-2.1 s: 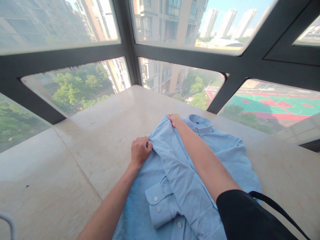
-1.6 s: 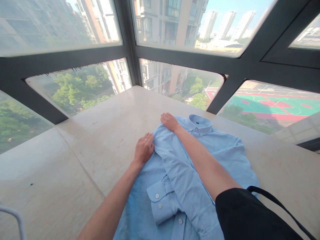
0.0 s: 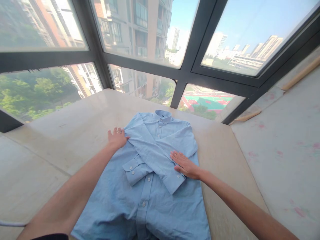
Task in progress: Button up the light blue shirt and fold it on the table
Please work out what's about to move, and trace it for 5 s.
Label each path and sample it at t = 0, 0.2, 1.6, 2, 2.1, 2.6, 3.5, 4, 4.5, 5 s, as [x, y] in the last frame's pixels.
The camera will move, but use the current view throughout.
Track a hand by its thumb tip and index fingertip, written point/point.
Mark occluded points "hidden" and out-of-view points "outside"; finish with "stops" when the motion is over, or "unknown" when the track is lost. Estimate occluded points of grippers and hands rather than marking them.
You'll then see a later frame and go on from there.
light blue button-up shirt: [151, 168] [151, 167] [152, 168] [151, 168] [152, 169] [152, 167] [151, 168] [150, 172] [151, 179] [152, 175]
left hand: [127, 135]/[124, 131] [136, 132]/[138, 127] [166, 135]/[166, 136] [164, 136]/[163, 137] [164, 135]/[162, 137] [149, 136]/[149, 133] [122, 163]/[118, 161] [94, 185]/[89, 182] [83, 212]/[89, 189] [79, 220]/[92, 203]
right hand: [174, 168]/[168, 156] [185, 149]/[181, 141] [193, 127]/[186, 126] [192, 127]/[187, 127] [192, 127]/[188, 127] [192, 136]/[187, 129] [189, 152]/[191, 144] [196, 194]/[200, 179] [211, 221]/[202, 197] outside/[198, 223]

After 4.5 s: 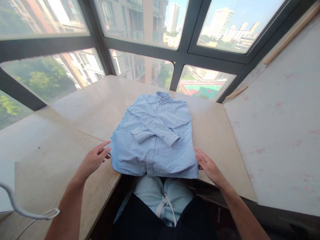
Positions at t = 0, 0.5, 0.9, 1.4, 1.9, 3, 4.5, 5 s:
light blue button-up shirt: [154, 135] [155, 134] [155, 134] [156, 136] [157, 136] [157, 136] [159, 139] [159, 140]
left hand: [111, 149]/[111, 142] [109, 155]/[114, 149] [114, 155]/[114, 156] [97, 153]/[109, 153] [119, 170]/[130, 169] [125, 159]/[137, 149] [123, 153]/[129, 154] [135, 159]/[144, 150]
right hand: [195, 155]/[192, 147] [195, 168]/[188, 160] [194, 162]/[190, 160] [207, 155]/[203, 153] [201, 169]/[188, 164] [195, 159]/[180, 148] [196, 146]/[197, 146] [198, 148]/[187, 149]

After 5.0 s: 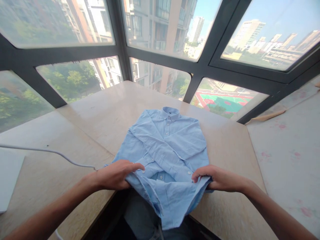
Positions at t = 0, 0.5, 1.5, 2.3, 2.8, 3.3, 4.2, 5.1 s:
light blue button-up shirt: [163, 162] [163, 162] [163, 157] [163, 161] [169, 140] [169, 136] [168, 138] [169, 140]
left hand: [131, 182]/[143, 173] [137, 173]/[135, 178] [138, 177]/[136, 170] [129, 169]/[131, 174] [138, 118]/[143, 118] [153, 105]/[154, 105] [157, 113]/[155, 112] [164, 109]/[161, 109]
right hand: [210, 186]/[195, 184] [204, 188]/[203, 182] [195, 170]/[191, 170] [206, 186]/[208, 193] [207, 130]/[205, 132] [195, 111]/[195, 114] [184, 115]/[185, 115] [178, 112]/[179, 112]

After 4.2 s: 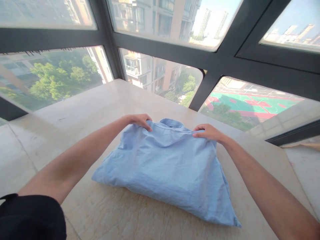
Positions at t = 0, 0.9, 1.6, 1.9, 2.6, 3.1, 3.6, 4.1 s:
light blue button-up shirt: [167, 168] [168, 167] [168, 159] [169, 162] [170, 159] [167, 155] [166, 155] [167, 157]
left hand: [152, 132]/[149, 129] [162, 124]/[159, 122] [162, 111]/[163, 112] [161, 115]/[159, 111] [147, 120]/[146, 119] [137, 117]/[133, 120] [126, 138]/[123, 141] [115, 151]/[112, 154]
right hand: [192, 136]/[193, 134] [183, 129]/[185, 127] [189, 123]/[187, 122] [186, 125]/[186, 121] [204, 128]/[213, 135] [215, 142]/[218, 149] [215, 156]/[222, 160] [234, 198]/[232, 197]

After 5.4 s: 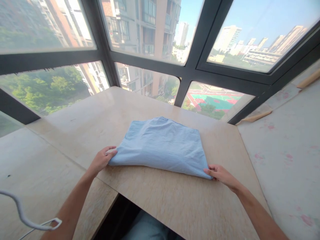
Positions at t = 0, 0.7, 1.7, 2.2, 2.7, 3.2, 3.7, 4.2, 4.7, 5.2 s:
light blue button-up shirt: [160, 145] [161, 163] [161, 162] [161, 163] [160, 162] [160, 166] [159, 165] stops
left hand: [119, 151]/[117, 149] [122, 161]/[115, 167] [150, 156]/[149, 145] [140, 149]/[135, 140] [140, 142]/[135, 139] [164, 139]/[163, 133] [164, 140]/[159, 129] [163, 138]/[158, 128] [164, 177]/[161, 160] [160, 181]/[158, 164]
right hand: [203, 169]/[209, 175] [205, 170]/[207, 176] [170, 162]/[175, 153] [183, 167]/[184, 157] [188, 160]/[191, 155] [165, 138]/[169, 132] [166, 140]/[170, 133] [166, 140]/[171, 132] [159, 171]/[162, 157] [160, 176]/[161, 164]

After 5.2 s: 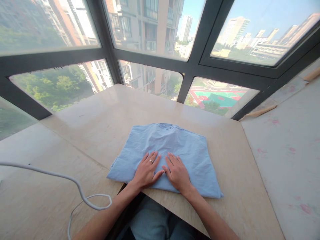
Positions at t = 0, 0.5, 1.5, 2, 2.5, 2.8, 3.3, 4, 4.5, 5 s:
left hand: [163, 172]/[161, 156] [152, 173]/[151, 156] [157, 125]/[155, 126] [155, 121]/[155, 123] [160, 123]/[159, 124] [159, 122]/[159, 124] [154, 122]/[152, 124] [124, 152]/[118, 155] [123, 158]/[116, 164] [116, 167]/[109, 165]
right hand: [163, 167]/[164, 157] [184, 172]/[185, 158] [176, 125]/[174, 126] [178, 123]/[176, 124] [177, 126]/[175, 128] [176, 127]/[175, 128] [176, 127]/[175, 128] [158, 136]/[161, 129] [159, 136]/[162, 131] [141, 134]/[142, 127]

